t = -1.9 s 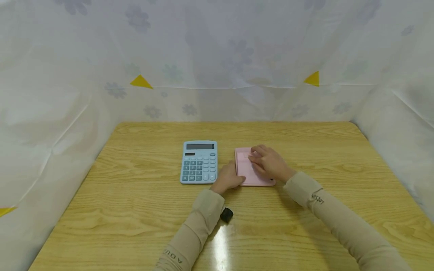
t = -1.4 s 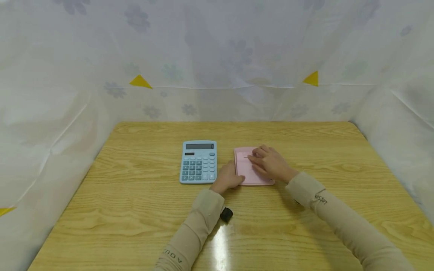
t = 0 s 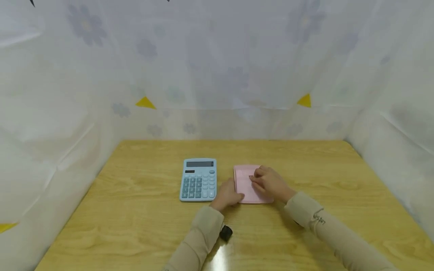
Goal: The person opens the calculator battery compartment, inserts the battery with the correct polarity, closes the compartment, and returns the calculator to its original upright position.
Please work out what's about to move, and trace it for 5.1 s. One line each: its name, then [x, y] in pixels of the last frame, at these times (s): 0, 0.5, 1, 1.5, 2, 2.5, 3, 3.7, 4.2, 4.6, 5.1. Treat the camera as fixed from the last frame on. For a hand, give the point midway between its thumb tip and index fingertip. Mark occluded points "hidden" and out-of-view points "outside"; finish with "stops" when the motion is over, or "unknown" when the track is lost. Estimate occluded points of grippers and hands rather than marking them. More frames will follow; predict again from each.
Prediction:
left hand: [242, 191] [242, 192] [242, 192] [239, 179] [240, 179] [241, 179] [243, 179] [245, 181] [248, 178] stops
right hand: [253, 181] [253, 181] [268, 176] [269, 179] [267, 181] [268, 180] [269, 178] [270, 174] [268, 171] [271, 168] [267, 168]

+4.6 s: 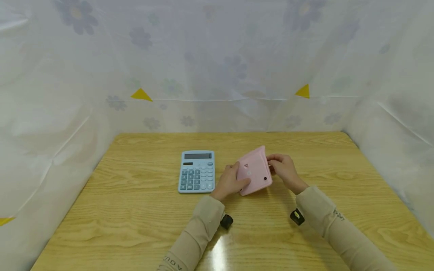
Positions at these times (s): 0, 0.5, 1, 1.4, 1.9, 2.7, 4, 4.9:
left hand: [246, 170] [245, 168] [245, 165] [248, 163] [248, 163] [247, 163] [255, 163] [250, 161]
right hand: [269, 160] [265, 160] [259, 158] [259, 159] [255, 162] [249, 169] [255, 164] [257, 167]

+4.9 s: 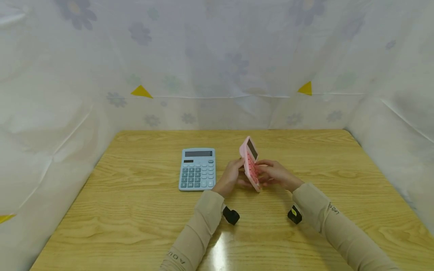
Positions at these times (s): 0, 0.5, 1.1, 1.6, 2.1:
left hand: [251, 159] [247, 159] [239, 160] [236, 164] [238, 173]

